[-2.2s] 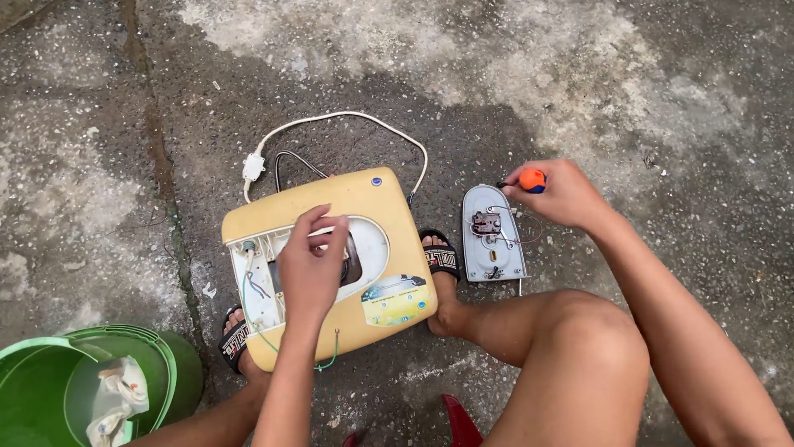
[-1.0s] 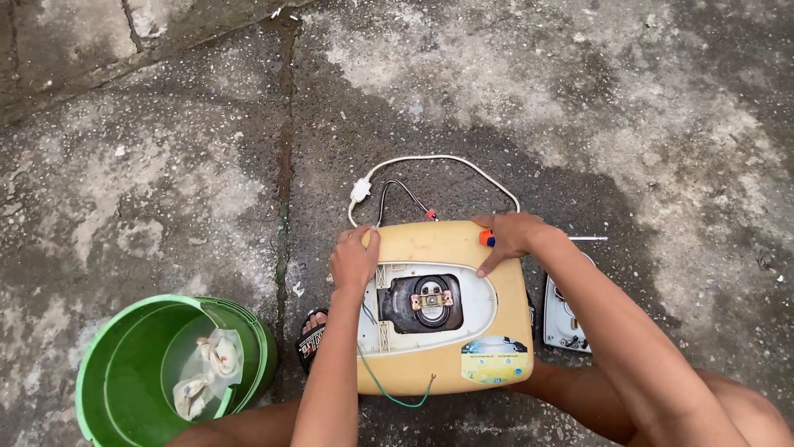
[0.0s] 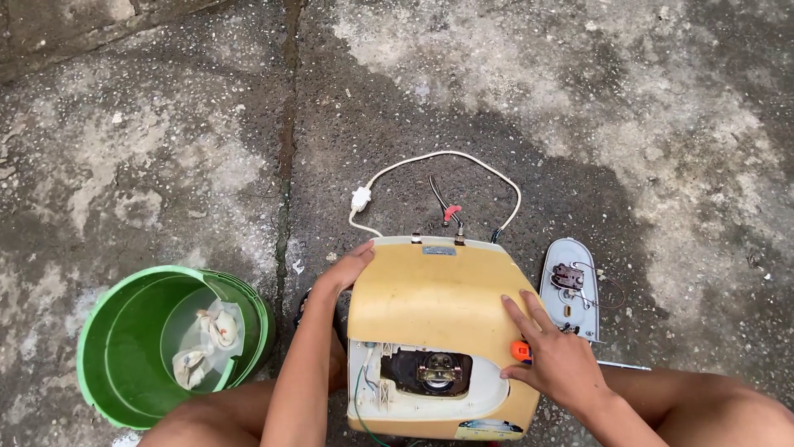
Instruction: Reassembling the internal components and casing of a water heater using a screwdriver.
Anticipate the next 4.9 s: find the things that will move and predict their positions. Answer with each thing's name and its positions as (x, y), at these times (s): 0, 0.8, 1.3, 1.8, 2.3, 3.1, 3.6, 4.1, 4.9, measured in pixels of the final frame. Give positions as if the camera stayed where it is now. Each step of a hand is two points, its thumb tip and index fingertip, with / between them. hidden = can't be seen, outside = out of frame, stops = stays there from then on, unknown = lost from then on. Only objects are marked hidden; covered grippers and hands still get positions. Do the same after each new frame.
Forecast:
yellow water heater: (440, 335) (434, 362) (434, 349) (431, 326) (427, 329) (432, 328) (434, 349) (438, 319) (442, 282)
orange and blue screwdriver: (527, 354) (498, 348) (504, 358) (499, 361) (501, 362) (498, 356) (496, 299) (502, 266) (515, 266)
white power cord: (413, 159) (413, 159) (413, 159) (388, 122) (371, 114) (364, 125) (357, 137) stops
left hand: (373, 249)/(374, 241) (364, 281)/(359, 280) (376, 258)/(370, 267) (332, 175)/(340, 180) (343, 164)/(343, 171) (397, 137)/(404, 150) (385, 288)/(380, 279) (383, 306)/(364, 259) (367, 293)/(355, 285)
right hand: (501, 375)/(507, 298) (476, 380)/(470, 314) (482, 386)/(471, 319) (491, 362)/(471, 330) (511, 350)/(471, 322) (491, 370)/(470, 320) (472, 320)/(468, 280) (470, 279)/(491, 243) (491, 268)/(523, 247)

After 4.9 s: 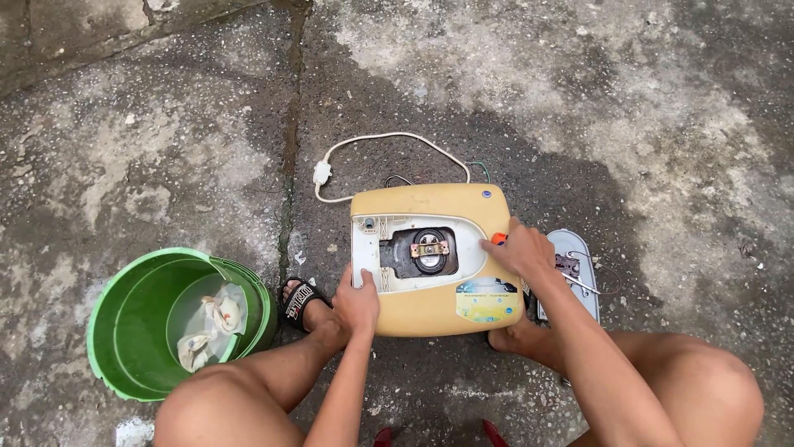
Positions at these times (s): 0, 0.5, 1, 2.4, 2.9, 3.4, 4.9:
yellow water heater: (434, 258) (431, 251) (418, 241) (396, 237) (399, 238) (401, 239) (414, 236)
orange and blue screwdriver: (504, 242) (504, 243) (482, 213) (598, 331) (587, 291) (603, 297) (429, 208)
left hand: (363, 270)/(352, 264) (360, 248)/(350, 242) (346, 263)/(339, 254) (346, 245)/(338, 243) unknown
right hand: (480, 243)/(512, 225) (480, 242)/(513, 230) (457, 215)/(489, 191) (591, 314)/(588, 310) (576, 292)/(586, 285) (592, 301)/(598, 297) (443, 215)/(436, 209)

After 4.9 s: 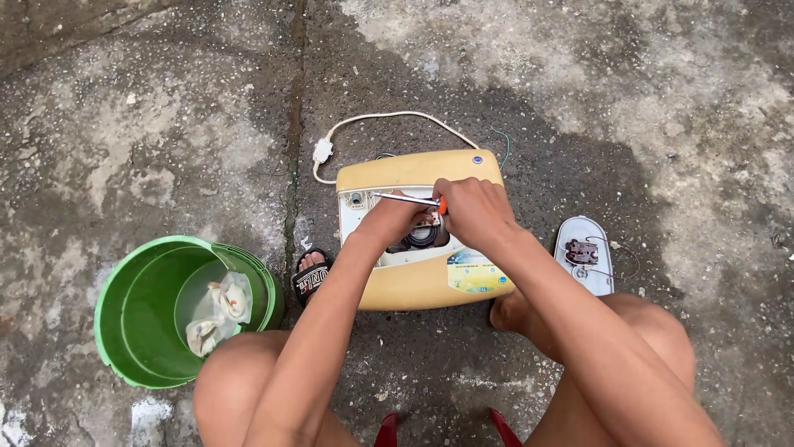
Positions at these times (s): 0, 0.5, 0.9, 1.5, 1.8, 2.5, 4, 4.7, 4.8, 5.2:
orange and blue screwdriver: (440, 205) (448, 213) (450, 203) (454, 211) (479, 278) (468, 241) (449, 209) (455, 204) (466, 220) (459, 234)
left hand: (432, 218)/(427, 222) (423, 219)/(419, 224) (424, 215)/(425, 220) (426, 217)/(423, 223) (428, 217)/(420, 223) (428, 218)/(424, 223) (404, 203)/(410, 208) (407, 224)/(408, 214) (411, 226)/(414, 214) (415, 218)/(420, 217)
right hand: (455, 213)/(448, 207) (465, 216)/(455, 209) (454, 216)/(448, 207) (451, 218)/(448, 204) (473, 249)/(464, 250) (461, 238)/(462, 209) (433, 197)/(448, 212) (436, 196)/(453, 210) (433, 198)/(450, 213) (428, 192)/(447, 210)

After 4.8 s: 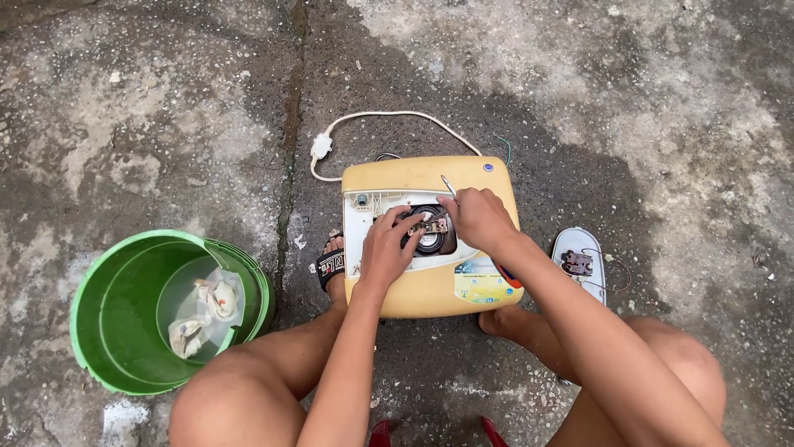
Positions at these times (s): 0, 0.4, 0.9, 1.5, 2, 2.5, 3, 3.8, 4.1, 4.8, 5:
orange and blue screwdriver: (478, 230) (469, 243) (462, 244) (463, 233) (455, 221) (472, 250) (462, 234) (463, 267) (471, 260) (475, 270) (476, 271)
right hand: (445, 204)/(461, 221) (440, 199)/(457, 218) (435, 201)/(453, 214) (448, 203)/(460, 223) (434, 202)/(454, 210) (440, 201)/(458, 216) (450, 205)/(459, 224) (442, 212)/(439, 244) (444, 210)/(444, 240) (456, 211)/(455, 240) (452, 207)/(457, 231)

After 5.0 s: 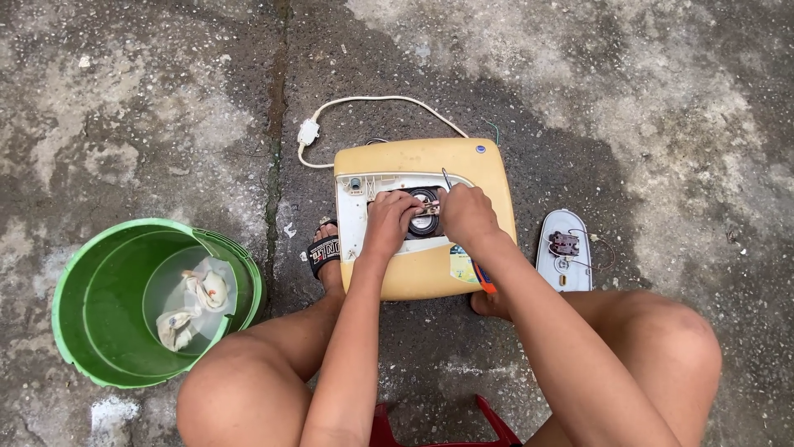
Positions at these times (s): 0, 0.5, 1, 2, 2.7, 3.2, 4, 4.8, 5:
orange and blue screwdriver: (473, 248) (456, 198) (455, 197) (462, 212) (444, 237) (431, 235) (423, 226) (424, 234) (438, 256)
right hand: (448, 185)/(453, 210) (442, 184)/(456, 200) (442, 184)/(454, 196) (429, 177)/(445, 194) (442, 187)/(438, 209) (428, 191)/(434, 204) (422, 184)/(417, 209) (437, 185)/(426, 210) (444, 207)/(432, 236)

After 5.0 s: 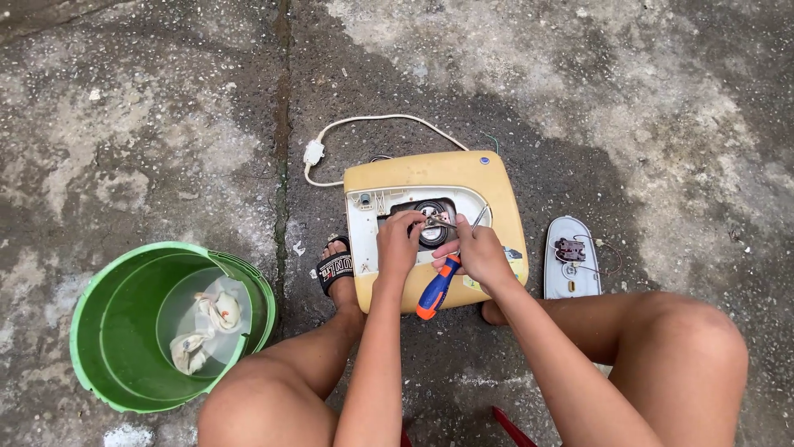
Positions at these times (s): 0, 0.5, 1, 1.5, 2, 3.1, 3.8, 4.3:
orange and blue screwdriver: (450, 266) (452, 250) (448, 256) (441, 248) (443, 252) (461, 244) stops
right hand: (453, 217)/(443, 246) (435, 205)/(451, 228) (436, 213)/(435, 235) (431, 209)/(435, 226) (436, 208)/(442, 223) (441, 207)/(441, 233) (428, 209)/(433, 233) (435, 208)/(436, 233)

